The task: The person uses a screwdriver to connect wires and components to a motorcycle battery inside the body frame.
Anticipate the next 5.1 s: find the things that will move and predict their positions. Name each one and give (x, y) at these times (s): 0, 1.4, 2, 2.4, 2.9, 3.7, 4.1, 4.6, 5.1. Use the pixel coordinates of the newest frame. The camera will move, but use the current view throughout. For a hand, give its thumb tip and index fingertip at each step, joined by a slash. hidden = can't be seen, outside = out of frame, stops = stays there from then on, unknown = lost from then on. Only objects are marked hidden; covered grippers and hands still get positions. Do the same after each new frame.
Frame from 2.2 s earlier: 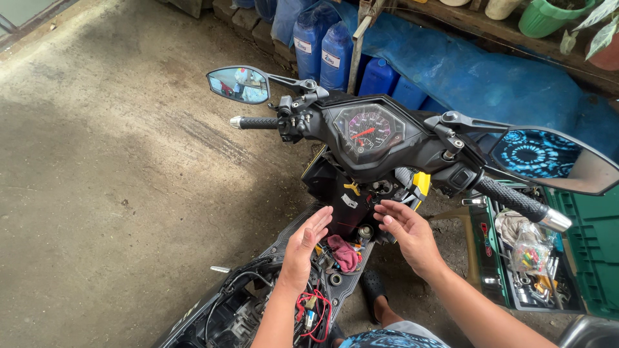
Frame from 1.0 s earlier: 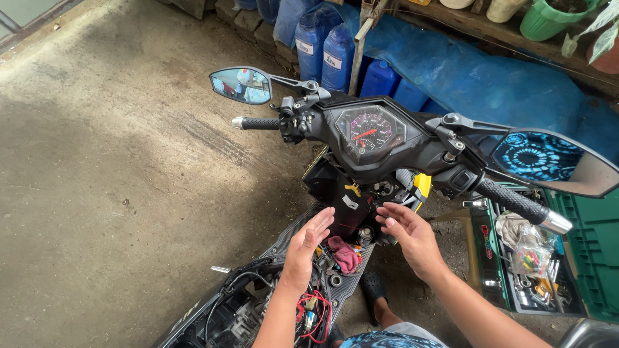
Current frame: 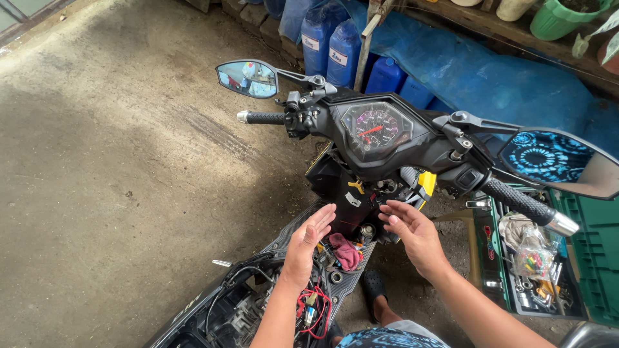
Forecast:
left hand: (308, 224)/(330, 207) (307, 225)/(329, 208) (304, 227)/(328, 210) (304, 229)/(330, 223) (300, 232)/(324, 223) (294, 234)/(316, 222) (297, 235)/(321, 222) (302, 234)/(325, 218) (297, 234)/(320, 217)
right hand: (392, 218)/(388, 202) (391, 219)/(387, 204) (389, 217)/(384, 207) (387, 212)/(385, 204) (380, 190)/(392, 197) (385, 195)/(397, 193) (397, 214)/(403, 213) (404, 210)/(407, 209) (396, 212)/(400, 207)

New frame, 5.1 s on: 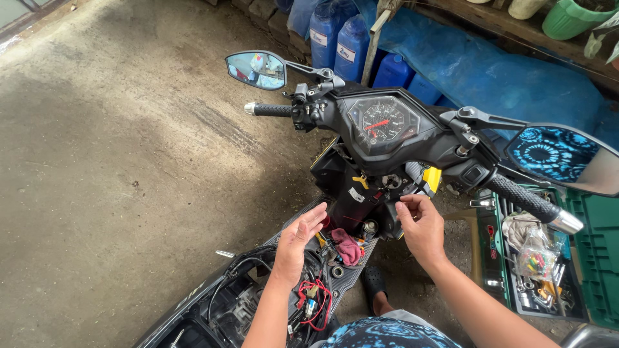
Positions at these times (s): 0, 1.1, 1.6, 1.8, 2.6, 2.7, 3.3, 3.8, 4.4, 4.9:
left hand: (301, 222)/(324, 207) (322, 209)/(340, 202) (318, 210)/(335, 204) (317, 211)/(335, 204) (314, 212)/(334, 203) (316, 211)/(335, 203) (319, 211)/(340, 202) (317, 214)/(333, 201) (315, 216)/(321, 196) (315, 216)/(322, 197)
right hand: (398, 205)/(402, 201) (379, 189)/(381, 177) (377, 188)/(382, 181) (376, 189)/(381, 182) (403, 201)/(407, 190) (407, 200)/(411, 189) (412, 204)/(413, 192) (412, 206)/(411, 192) (427, 191)/(424, 177) (426, 190)/(422, 176)

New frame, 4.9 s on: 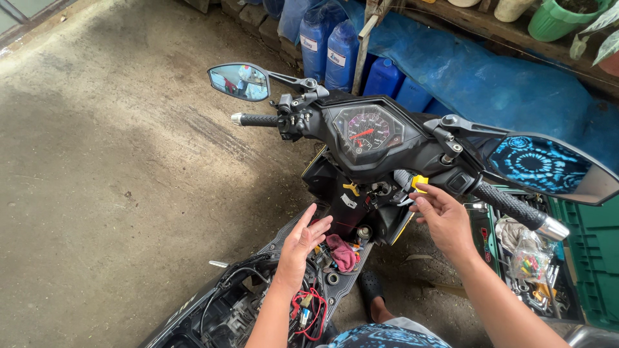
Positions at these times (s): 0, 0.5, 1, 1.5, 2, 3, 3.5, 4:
ignition key: (381, 189) (381, 189) (381, 189) (381, 189) (381, 189) (381, 189) (378, 183) (399, 189)
right hand: (420, 199)/(417, 184) (420, 199)/(417, 185) (416, 203)/(414, 188) (408, 208)/(406, 192) (404, 211)/(402, 196) (376, 201)/(387, 197) (370, 189)/(381, 186) (383, 212)/(396, 204)

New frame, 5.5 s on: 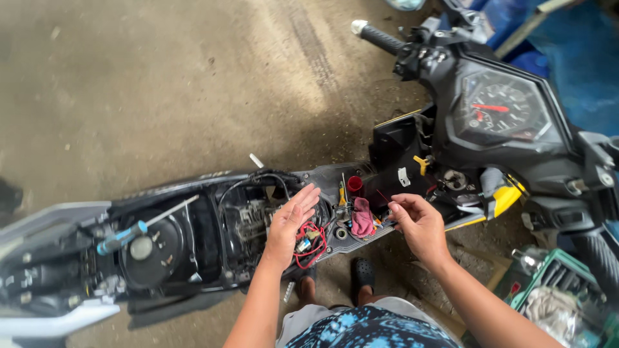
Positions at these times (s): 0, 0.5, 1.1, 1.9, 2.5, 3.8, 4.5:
pink rag: (362, 218) (362, 218) (362, 218) (362, 218) (362, 218) (371, 228) (375, 225)
left hand: (298, 206)/(310, 188) (292, 279)/(289, 252) (302, 276)/(294, 254) (343, 309)/(333, 278) (327, 268)/(322, 253) (316, 254)/(312, 245) (309, 247)/(312, 246)
right hand: (393, 207)/(392, 200) (357, 231)/(354, 226) (366, 228)/(364, 223) (376, 233)/(373, 231) (373, 218)/(373, 212) (377, 229)/(379, 230) (377, 238)/(383, 216)

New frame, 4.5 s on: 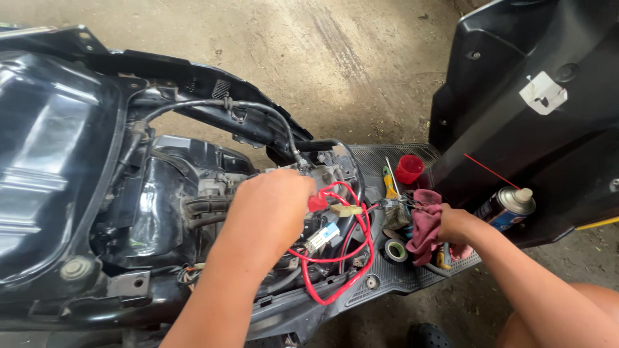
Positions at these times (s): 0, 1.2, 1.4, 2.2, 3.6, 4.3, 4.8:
stubby yellow and black screwdriver: hidden (414, 141) (352, 144) (321, 151) (327, 186) (327, 200) (329, 196)
red wire bundle with fuse holder and connectors: (336, 232) (335, 205) (342, 214) (332, 203) (329, 244) stops
pink rag: (426, 225) (417, 239) stops
left hand: (293, 202)/(299, 201) (351, 229)/(345, 226) (363, 237)/(348, 226) (365, 234)/(346, 207) (304, 232)/(303, 230) (322, 228)/(318, 206) (296, 222)/(300, 197)
right hand: (432, 244)/(436, 210) (406, 156)/(410, 129) (344, 152)/(334, 119) (311, 164)/(316, 135) (323, 208)/(313, 180) (330, 220)/(310, 199) (319, 210)/(306, 184)

